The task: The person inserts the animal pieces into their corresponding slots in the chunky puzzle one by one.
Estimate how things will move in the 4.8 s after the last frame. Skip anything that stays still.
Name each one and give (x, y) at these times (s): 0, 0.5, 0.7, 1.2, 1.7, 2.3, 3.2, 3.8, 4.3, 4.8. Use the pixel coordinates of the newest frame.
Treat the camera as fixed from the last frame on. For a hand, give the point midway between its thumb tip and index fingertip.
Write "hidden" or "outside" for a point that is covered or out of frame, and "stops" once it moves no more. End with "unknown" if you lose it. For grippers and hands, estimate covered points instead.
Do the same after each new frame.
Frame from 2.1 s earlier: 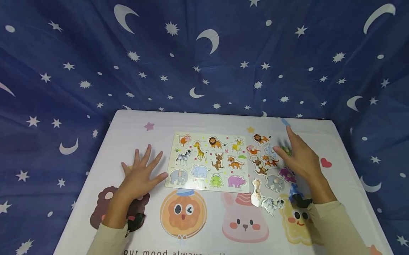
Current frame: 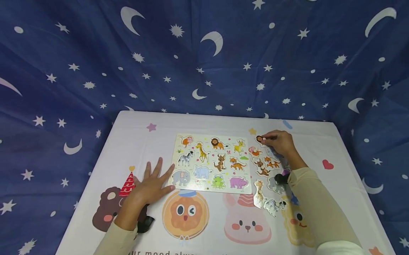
lion puzzle piece: (262, 140) (262, 139) (262, 139) (255, 136) (239, 137) (226, 138) (219, 141) stops
right hand: (262, 138) (262, 139) (263, 139) (255, 137) (239, 138) (226, 139) (219, 142) stops

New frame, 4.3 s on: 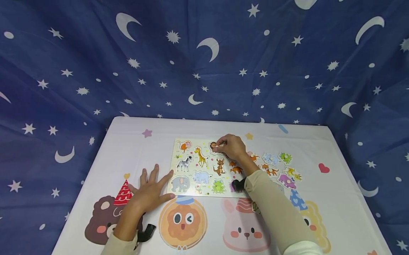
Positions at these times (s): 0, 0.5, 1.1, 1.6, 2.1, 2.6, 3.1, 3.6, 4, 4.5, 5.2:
right hand: (215, 148) (215, 149) (217, 147) (239, 139) (266, 140) (281, 149) (290, 157) (292, 167) (291, 171) (292, 172) (296, 169)

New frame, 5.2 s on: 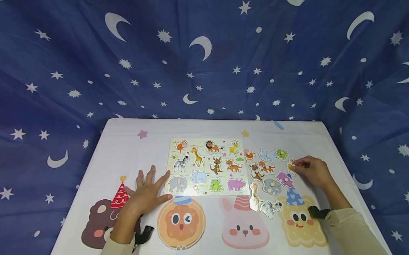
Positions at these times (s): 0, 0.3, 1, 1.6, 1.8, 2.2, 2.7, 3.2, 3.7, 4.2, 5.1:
yellow rabbit puzzle piece: (292, 166) (291, 164) (276, 158) (253, 152) (246, 151) (235, 149) stops
right hand: (292, 166) (292, 164) (276, 157) (254, 152) (247, 151) (236, 148) (233, 149) (232, 148) (232, 148) (233, 150) (236, 147)

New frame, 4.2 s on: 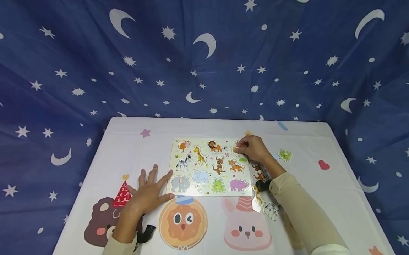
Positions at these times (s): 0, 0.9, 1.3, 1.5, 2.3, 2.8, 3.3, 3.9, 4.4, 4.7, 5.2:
orange monkey puzzle piece: (252, 155) (252, 155) (252, 155) (252, 154) (253, 152) (257, 151) (250, 149) (220, 148) (196, 147) (186, 146) (180, 143)
right hand: (236, 150) (239, 147) (252, 149) (251, 153) (252, 154) (255, 152) (248, 150) (220, 148) (196, 146) (186, 145) (180, 143)

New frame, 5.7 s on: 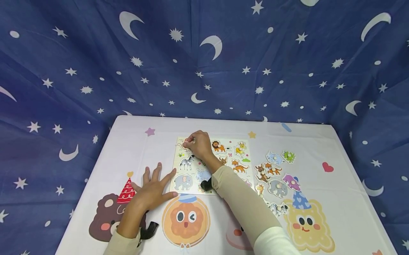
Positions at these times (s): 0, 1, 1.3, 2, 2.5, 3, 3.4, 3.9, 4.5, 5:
right hand: (185, 144) (186, 143) (186, 141) (186, 142) (185, 143) (186, 144) (192, 139) (225, 139) (262, 154) (263, 173)

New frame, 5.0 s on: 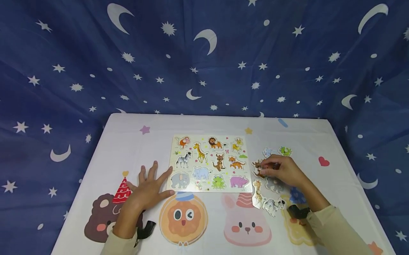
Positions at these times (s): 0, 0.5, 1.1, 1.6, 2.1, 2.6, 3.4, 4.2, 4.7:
giraffe puzzle piece: (258, 194) (258, 194) (257, 196) (257, 193) (243, 176) (217, 157) (200, 152) stops
right hand: (260, 169) (257, 186) (258, 195) (258, 191) (243, 173) (218, 157) (199, 151) stops

